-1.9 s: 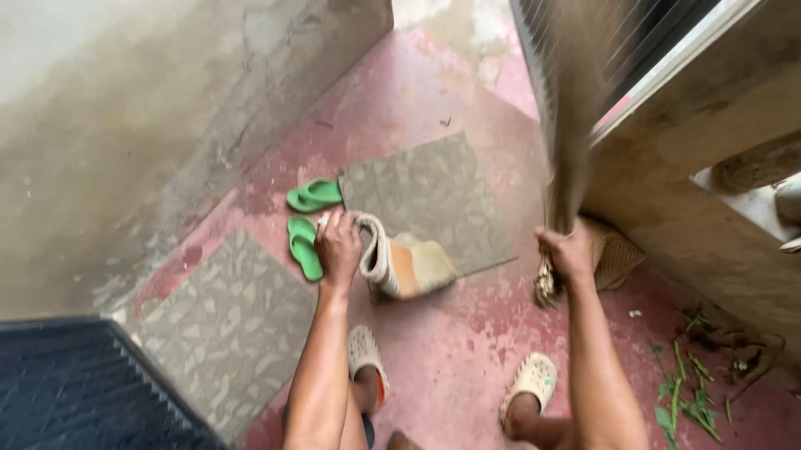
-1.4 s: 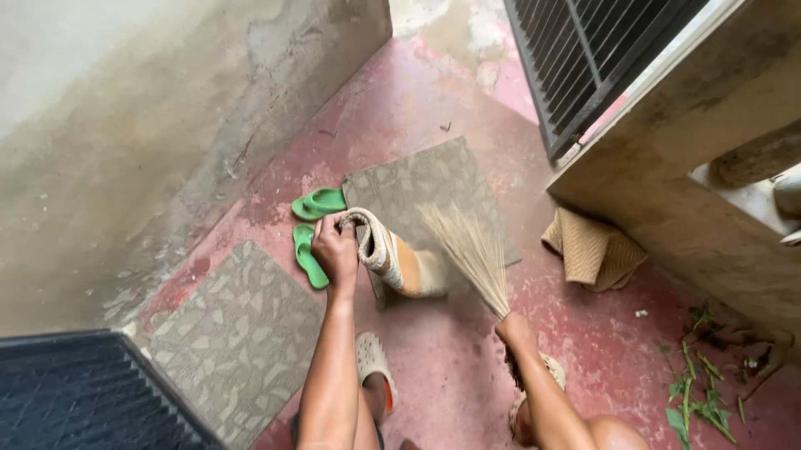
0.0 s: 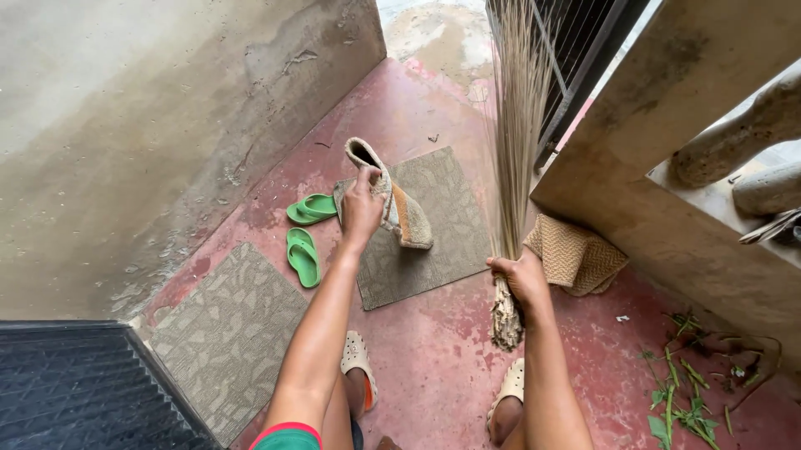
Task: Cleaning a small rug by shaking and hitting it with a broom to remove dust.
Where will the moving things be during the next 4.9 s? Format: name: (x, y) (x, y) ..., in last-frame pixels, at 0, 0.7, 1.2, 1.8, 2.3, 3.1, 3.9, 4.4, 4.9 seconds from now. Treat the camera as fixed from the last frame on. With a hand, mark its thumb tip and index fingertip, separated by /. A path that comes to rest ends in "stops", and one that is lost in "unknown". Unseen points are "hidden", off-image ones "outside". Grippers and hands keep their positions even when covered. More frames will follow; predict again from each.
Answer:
small beige, orange and white rug: (396, 206) (419, 206) (427, 216) (462, 210) (456, 203) (450, 210) (362, 202) (356, 221) (367, 207)
straw hand broom: (514, 175) (463, 183) (501, 166) (535, 166) (536, 166) (494, 171) (429, 270) (505, 178) (500, 176)
left hand: (382, 193)/(376, 176) (432, 238)/(418, 214) (453, 256)/(446, 232) (439, 239)/(446, 235) (459, 248)/(456, 219) (447, 250)/(441, 239) (356, 207)/(357, 203) (334, 209)/(328, 203) (362, 211)/(358, 197)
right hand: (490, 260)/(496, 255) (425, 260)/(446, 239) (462, 251)/(474, 234) (472, 239)/(486, 225) (475, 239)/(486, 224) (456, 250)/(463, 236) (450, 321)/(455, 311) (435, 236)/(433, 238) (464, 238)/(476, 235)

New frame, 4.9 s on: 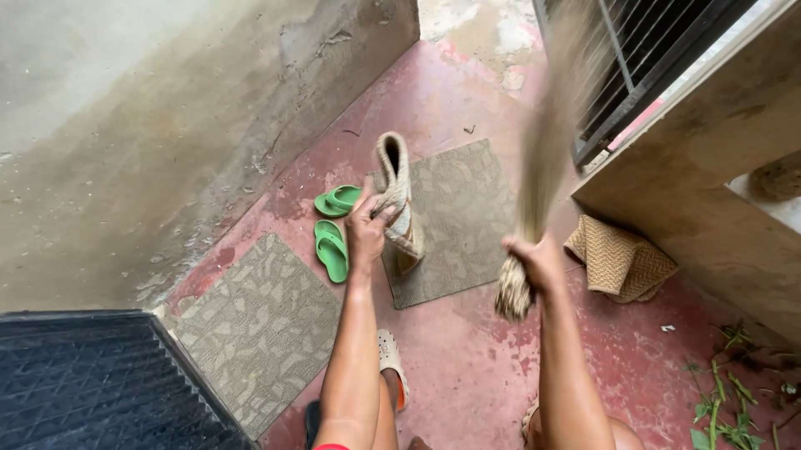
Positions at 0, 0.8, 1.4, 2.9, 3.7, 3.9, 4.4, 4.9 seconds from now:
small beige, orange and white rug: (398, 206) (408, 230) (418, 213) (457, 248) (455, 236) (450, 234) (454, 235) (441, 216)
straw hand broom: (542, 175) (578, 172) (604, 179) (559, 211) (550, 262) (547, 159) (540, 201) (548, 223)
left hand: (393, 210)/(389, 196) (385, 197)/(380, 190) (403, 199)/(400, 188) (415, 252)/(405, 257) (410, 234)/(405, 227) (411, 233)/(402, 221) (415, 228)/(404, 216) (409, 210)/(403, 198)
right hand: (500, 241)/(512, 237) (464, 259)/(471, 257) (515, 244)/(519, 242) (547, 281)/(559, 277) (543, 299)/(549, 300) (513, 248)/(526, 240) (499, 274)/(507, 272) (556, 294)/(565, 295)

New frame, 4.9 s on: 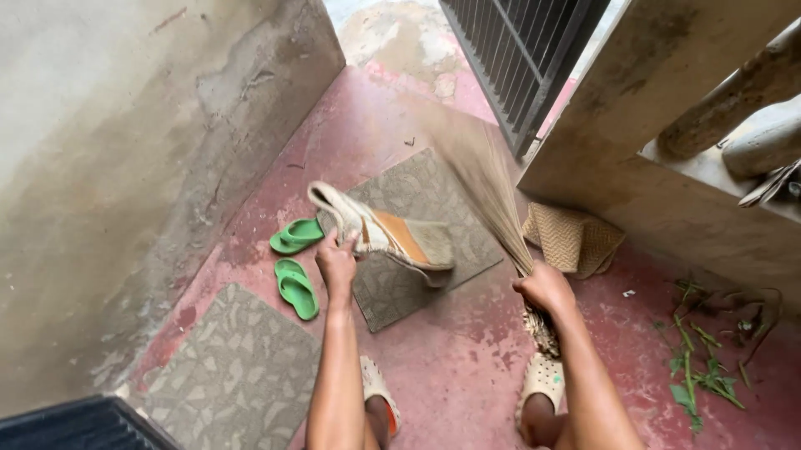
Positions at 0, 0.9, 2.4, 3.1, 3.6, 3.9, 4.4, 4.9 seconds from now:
small beige, orange and white rug: (388, 235) (419, 259) (408, 275) (394, 281) (381, 229) (382, 224) (391, 230) (388, 231)
straw hand broom: (498, 219) (527, 187) (490, 178) (484, 283) (499, 212) (463, 209) (458, 208) (450, 211)
left hand: (355, 236)/(348, 224) (387, 290)/(388, 301) (351, 260)/(366, 255) (339, 255)/(349, 241) (331, 242)/(329, 239) (360, 239)/(357, 237) (374, 242)/(367, 238) (373, 243)/(364, 241)
right hand: (519, 286)/(529, 285) (524, 261)/(539, 254) (480, 262)/(490, 253) (514, 318)/(517, 316) (512, 271)/(518, 264) (493, 276)/(504, 260) (483, 277)/(501, 262) (481, 281)/(498, 265)

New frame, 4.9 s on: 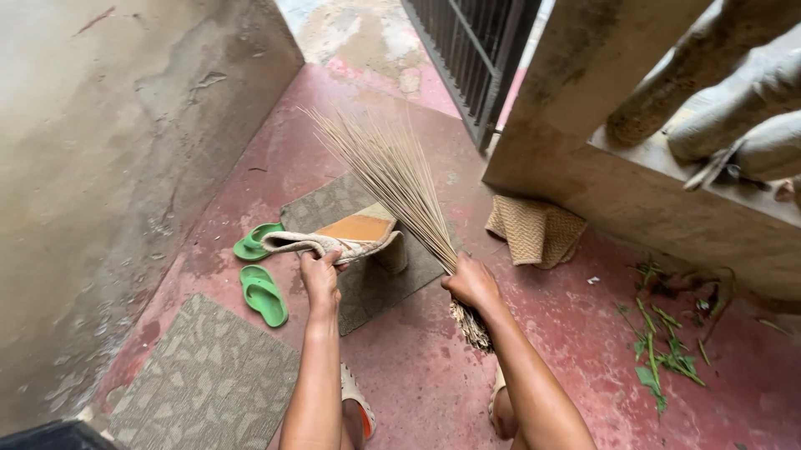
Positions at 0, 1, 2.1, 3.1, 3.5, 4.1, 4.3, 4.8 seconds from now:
small beige, orange and white rug: (350, 235) (346, 236) (340, 238) (329, 232) (326, 232) (321, 233) (320, 233) (307, 250)
straw hand broom: (413, 212) (412, 223) (427, 214) (432, 213) (431, 215) (431, 220) (473, 167) (424, 233)
left hand: (335, 247)/(326, 246) (336, 246)/(327, 244) (317, 248)/(305, 248) (289, 248)/(276, 243) (286, 248)/(272, 244) (285, 248)/(270, 246) (285, 247)/(271, 240) (263, 257)/(253, 246)
right hand: (445, 281)/(462, 265) (451, 285)/(461, 270) (461, 280)/(474, 262) (463, 278)/(479, 259) (462, 278)/(478, 259) (459, 277)/(472, 258) (449, 250)/(462, 231) (440, 281)/(444, 271)

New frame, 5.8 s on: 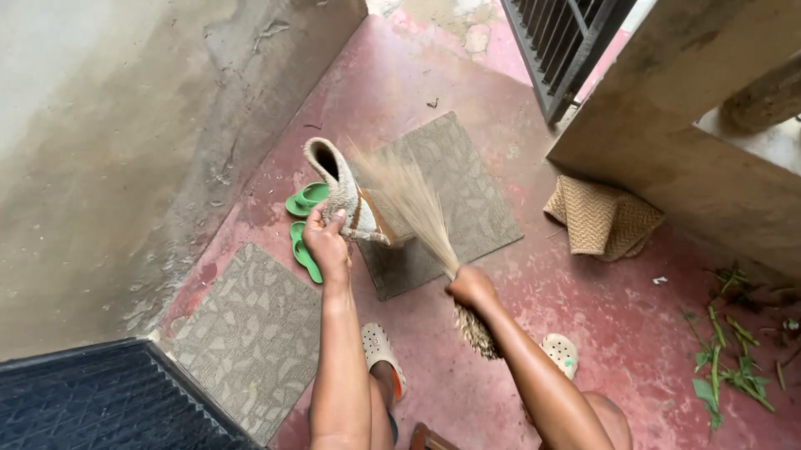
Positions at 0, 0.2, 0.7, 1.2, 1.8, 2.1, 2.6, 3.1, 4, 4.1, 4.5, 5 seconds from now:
small beige, orange and white rug: (357, 206) (364, 213) (364, 212) (356, 204) (355, 208) (365, 247) (353, 212) (397, 121) (387, 78) (385, 70) (378, 59) (361, 56)
straw hand broom: (428, 231) (473, 205) (454, 210) (551, 153) (460, 220) (470, 221) (465, 229) (512, 201) (444, 206) (445, 213) (481, 210) (464, 199)
left hand: (345, 216)/(337, 202) (335, 218)/(326, 202) (336, 215)/(329, 203) (336, 210)/(327, 195) (329, 210)/(318, 193) (326, 213)/(315, 193) (320, 203)/(311, 191) (349, 108)/(343, 81) unknown
right hand: (452, 295)/(459, 290) (461, 260)/(467, 255) (437, 282)/(444, 275) (467, 242)/(478, 240) (447, 283)/(453, 276) (473, 269)/(489, 259) (496, 279)/(502, 271) (500, 242)/(506, 232) (429, 236)/(424, 237) (425, 238)/(401, 231) (463, 221)/(441, 205) (450, 213)/(439, 211)

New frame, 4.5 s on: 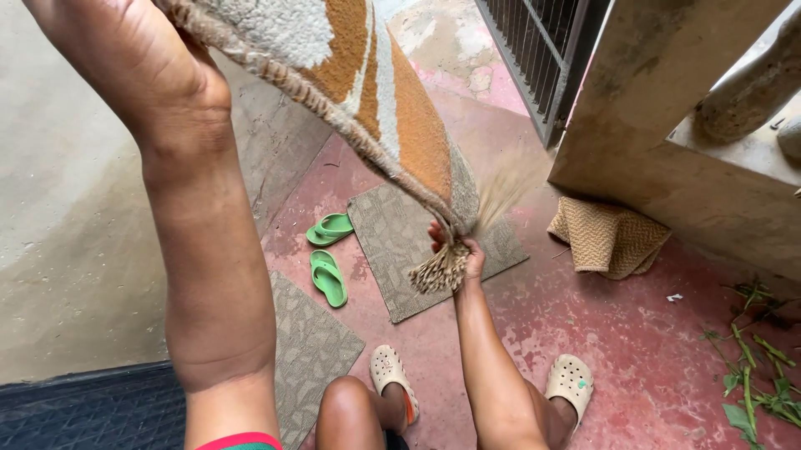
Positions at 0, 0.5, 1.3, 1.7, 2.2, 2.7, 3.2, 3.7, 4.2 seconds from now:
small beige, orange and white rug: (363, 94) (351, 92) (348, 144) (369, 242) (428, 240) (421, 234) (415, 224) (399, 220) (407, 225)
straw hand broom: (478, 225) (465, 216) (497, 215) (501, 195) (490, 162) (477, 166) (455, 169) (451, 178) (450, 170)
left hand: outside outside (224, 92)/(211, 64) (274, 205)/(270, 197) (431, 269)/(438, 220) (409, 248)/(403, 214) (403, 242)/(386, 213) (383, 243)/(370, 219) (394, 238)/(381, 211)
right hand: (461, 235)/(441, 221) (451, 229)/(442, 228) (466, 241)/(465, 239) (466, 234)/(466, 231) (443, 235)/(450, 219) (440, 239)/(445, 224) (421, 255)/(430, 237) (409, 253)/(420, 236) (422, 254)/(430, 238)

